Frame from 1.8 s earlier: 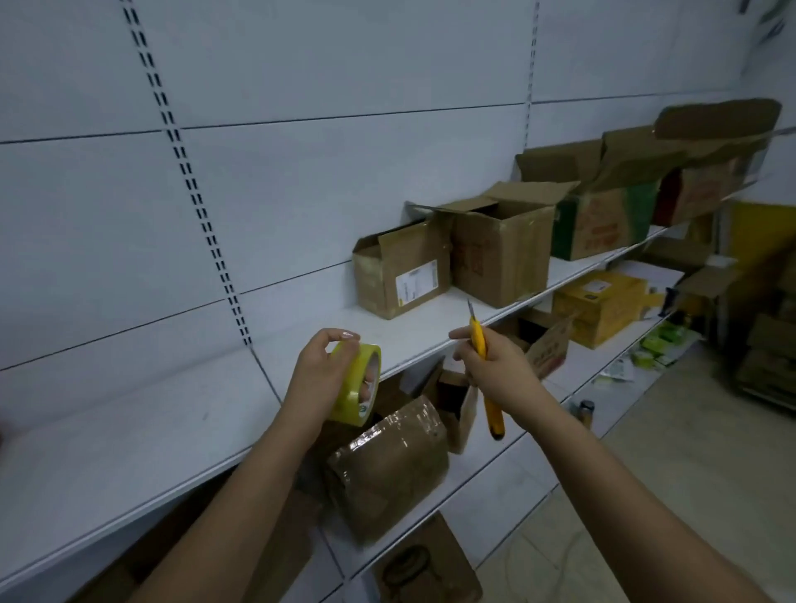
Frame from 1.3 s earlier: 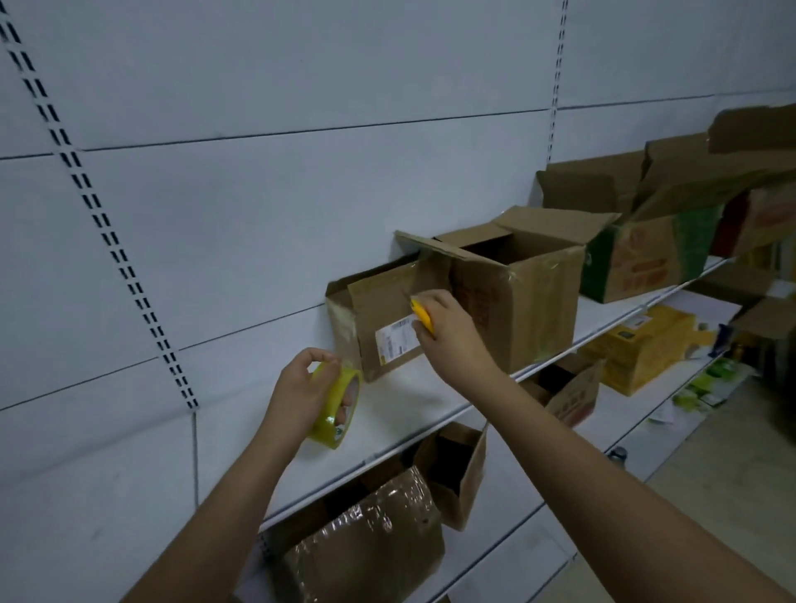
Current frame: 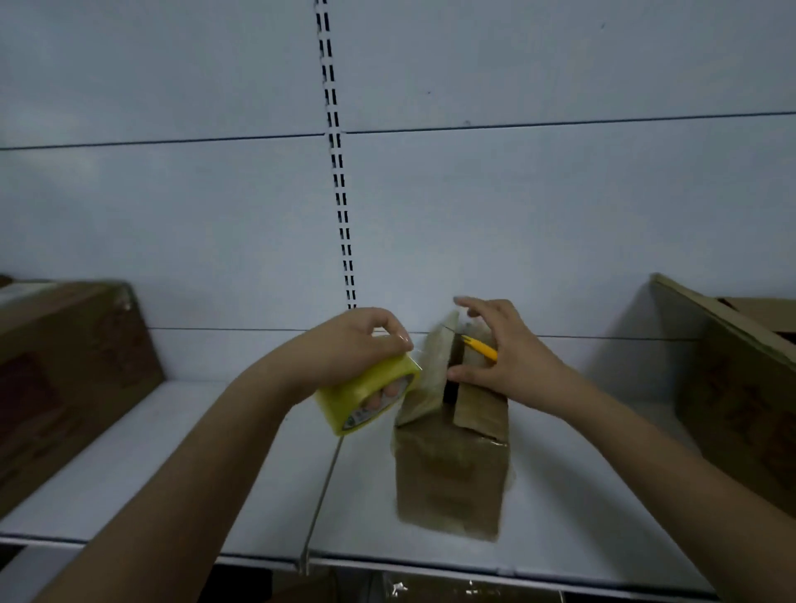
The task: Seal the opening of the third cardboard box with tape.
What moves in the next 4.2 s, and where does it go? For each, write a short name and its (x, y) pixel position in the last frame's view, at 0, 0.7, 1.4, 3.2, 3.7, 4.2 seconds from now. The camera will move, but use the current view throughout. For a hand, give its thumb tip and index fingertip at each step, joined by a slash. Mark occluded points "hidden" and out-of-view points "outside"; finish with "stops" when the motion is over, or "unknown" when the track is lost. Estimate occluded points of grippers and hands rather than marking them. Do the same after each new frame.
yellowish roll of packing tape: (369, 393) (361, 417) (425, 363) (452, 288) (351, 295) (345, 344)
yellow utility knife: (483, 349) (478, 351) (528, 363) (574, 346) outside outside
small cardboard box with white shipping label: (453, 441) (464, 443) (440, 459) stops
left hand: (405, 336)/(406, 348) (414, 372)/(411, 380) (463, 314)/(465, 343) (422, 270)/(443, 267) (330, 280)/(379, 259) (336, 317)/(364, 303)
right hand: (447, 370)/(448, 310) (438, 382)/(433, 336) (461, 316)/(477, 347) (524, 301)/(526, 327) (700, 507)/(691, 543) (655, 513)/(640, 537)

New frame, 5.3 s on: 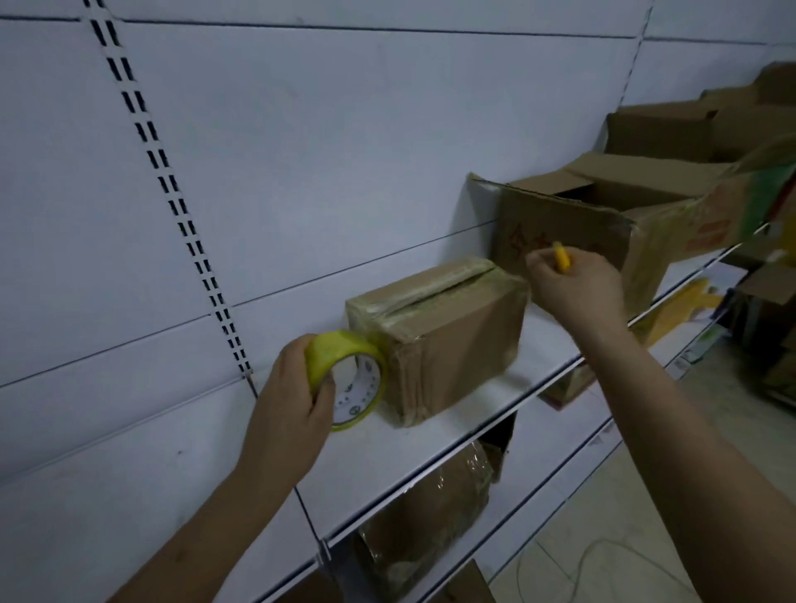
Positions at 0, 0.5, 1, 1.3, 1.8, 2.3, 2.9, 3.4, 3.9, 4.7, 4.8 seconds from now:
yellowish roll of packing tape: (345, 379) (424, 363) (431, 378) (433, 370) (441, 362) (443, 364) (432, 373) (400, 373) (313, 334) (338, 338) (338, 356)
yellow utility knife: (562, 259) (460, 286) (463, 277) (552, 322) (495, 285) (461, 296) (516, 306) (484, 288) (558, 275) (491, 240) (488, 237)
small cardboard box with white shipping label: (439, 338) (439, 302) (442, 296) (456, 285) (456, 285) (456, 285) (456, 285) (464, 287) (453, 317) (436, 327) (432, 326)
left hand: (327, 368)/(328, 342) (431, 326)/(406, 322) (441, 323)/(439, 333) (446, 319)/(439, 323) (456, 325)/(444, 317) (454, 325)/(448, 321) (447, 329)/(444, 329) (406, 336)/(404, 327) (312, 293)/(306, 285) (334, 301)/(320, 296) (333, 312)/(321, 309)
right hand: (536, 255)/(535, 276) (421, 307)/(440, 268) (428, 302)/(446, 259) (521, 293)/(523, 301) (484, 299)/(480, 266) (485, 319)/(480, 302) (509, 321)/(512, 307) (468, 300)/(462, 274) (520, 287)/(503, 292) (472, 266)/(478, 270) (467, 259)/(469, 256)

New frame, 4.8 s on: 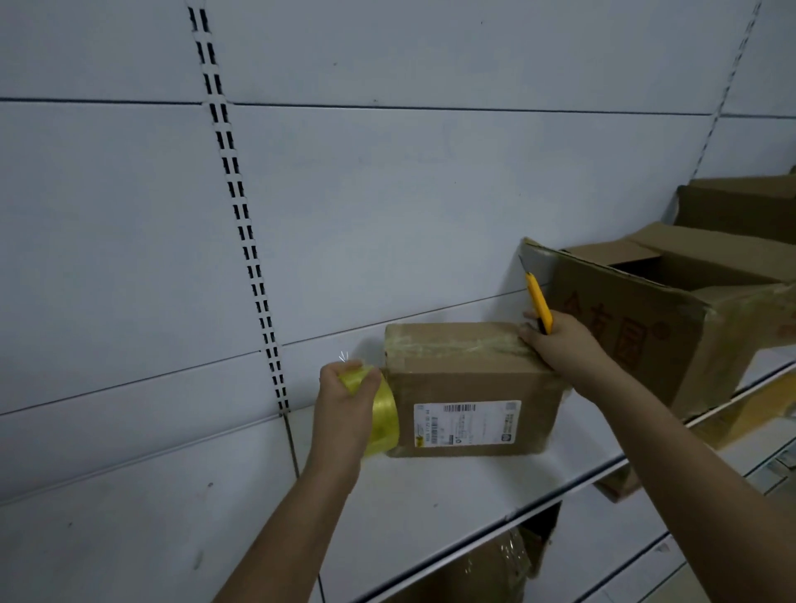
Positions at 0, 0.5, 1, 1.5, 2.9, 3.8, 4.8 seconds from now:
yellowish roll of packing tape: (374, 409) (291, 332) (416, 351) (459, 441) (481, 502) (400, 507) (427, 539)
yellow utility knife: (541, 306) (522, 343) (571, 410) stops
small cardboard box with white shipping label: (474, 389) (408, 404) (408, 404) (409, 417) (509, 411) stops
left hand: (375, 364)/(363, 359) (310, 295)/(298, 276) (440, 312)/(430, 297) (479, 390)/(452, 371) (533, 472)/(481, 396) (439, 449)/(415, 377) (434, 408)/(428, 367)
right hand: (517, 323)/(520, 320) (505, 348)/(526, 358) (499, 339)/(488, 314) (439, 386)/(417, 377) (498, 372)/(508, 376) (459, 352)/(456, 355) (449, 375)/(428, 353)

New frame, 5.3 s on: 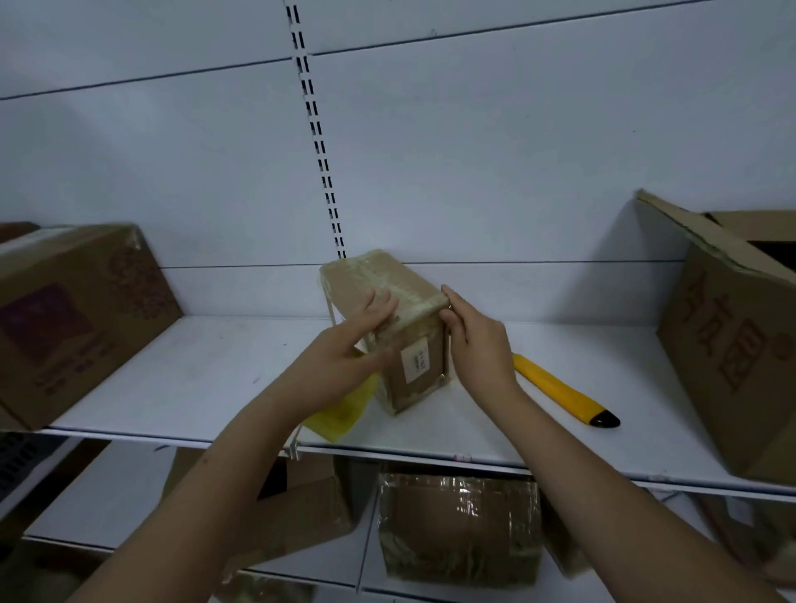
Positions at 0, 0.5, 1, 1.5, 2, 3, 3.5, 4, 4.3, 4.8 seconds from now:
yellowish roll of packing tape: (342, 408) (371, 388) (435, 378) (409, 386) (405, 389) (393, 396) (380, 407) (383, 416) (382, 418) (379, 397)
yellow utility knife: (561, 392) (532, 380) (475, 280) (402, 285) (438, 388) (457, 405) (470, 417) stops
small cardboard box with white shipping label: (388, 329) (388, 329) (388, 329) (390, 318) (402, 317) (408, 319) (401, 318) (401, 318) (401, 318) (411, 318)
left hand: (393, 347)/(401, 294) (386, 343)/(382, 327) (451, 359)/(430, 320) (426, 361)/(418, 343) (430, 361)/(425, 351) (409, 368)/(413, 354) (391, 380)/(394, 362) (393, 392)/(384, 334) (398, 378)/(409, 354) (396, 348)/(407, 357)
right hand: (447, 306)/(442, 281) (522, 371)/(550, 359) (484, 285)/(500, 282) (436, 295)/(441, 282) (466, 399)/(478, 385) (474, 305)/(475, 273) (434, 325)/(437, 302) (394, 363)/(387, 363) (411, 346)/(405, 347) (467, 302)/(469, 291)

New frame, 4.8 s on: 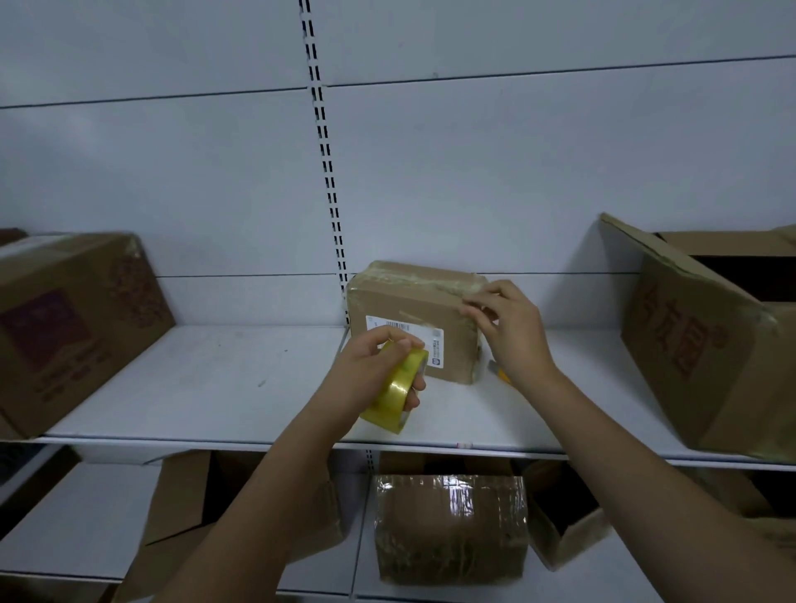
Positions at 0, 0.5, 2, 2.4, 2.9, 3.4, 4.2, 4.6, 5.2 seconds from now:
yellowish roll of packing tape: (396, 388) (334, 378) (261, 357) (289, 342) (310, 376) (352, 390) (449, 392) (417, 382) (406, 376)
yellow utility knife: (502, 374) (502, 374) (502, 374) (502, 374) (502, 374) (502, 374) (497, 277) (456, 287) (527, 411)
small cardboard box with white shipping label: (415, 321) (427, 342) (377, 334) (377, 334) (377, 334) (382, 327) (420, 320) (418, 323) (444, 320)
left hand: (411, 343)/(420, 352) (337, 330)/(351, 340) (310, 373)/(318, 324) (329, 361)/(343, 300) (350, 343)/(359, 295) (385, 339)/(386, 297) (468, 357)/(444, 340) (446, 363)/(443, 352) (433, 351)/(430, 350)
right hand: (466, 306)/(467, 296) (471, 284)/(463, 260) (444, 300)/(442, 309) (443, 311)/(440, 318) (458, 304)/(473, 285) (386, 334)/(402, 306) (472, 302)/(496, 295) (453, 300)/(457, 282) (524, 423)/(535, 430)

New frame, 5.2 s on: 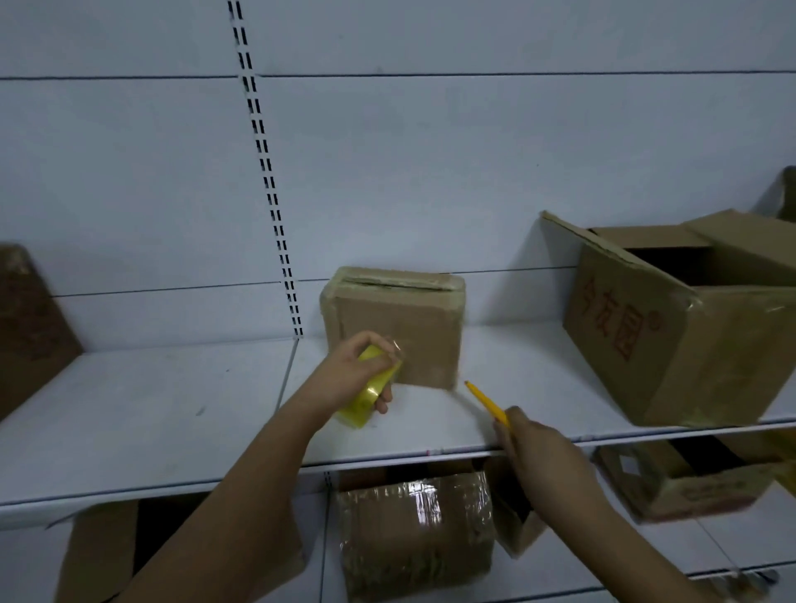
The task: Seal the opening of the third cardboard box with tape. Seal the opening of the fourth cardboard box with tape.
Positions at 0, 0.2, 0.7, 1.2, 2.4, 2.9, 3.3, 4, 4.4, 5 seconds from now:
yellowish roll of packing tape: (369, 385) (377, 386) (382, 391) (297, 348) (136, 496) outside outside (387, 411) (548, 372) (605, 357)
yellow utility knife: (493, 408) (518, 369) (497, 388) stops
small cardboard box with white shipping label: (394, 326) (394, 326) (394, 326) (407, 313) (247, 378) (112, 406) outside hidden hidden hidden
open cardboard box with red Chinese characters: (682, 317) (682, 317) (682, 317) (682, 317) (682, 317) (682, 317) (682, 317) (682, 317) (710, 325) (729, 314)
left hand: (396, 356)/(393, 355) (403, 354)/(400, 357) (395, 351)/(396, 357) (295, 306)/(300, 308) (135, 431)/(142, 440) outside outside (397, 357)/(403, 361) (563, 319)/(561, 326) (606, 304)/(612, 314)
right hand: (492, 420)/(501, 425) (518, 387)/(522, 385) (502, 309)/(501, 291) (466, 300)/(460, 296) (333, 356)/(335, 333) (184, 367)/(232, 352) (104, 327)/(115, 357) (589, 324)/(621, 272) (712, 338)/(763, 236) (715, 345)/(692, 274)

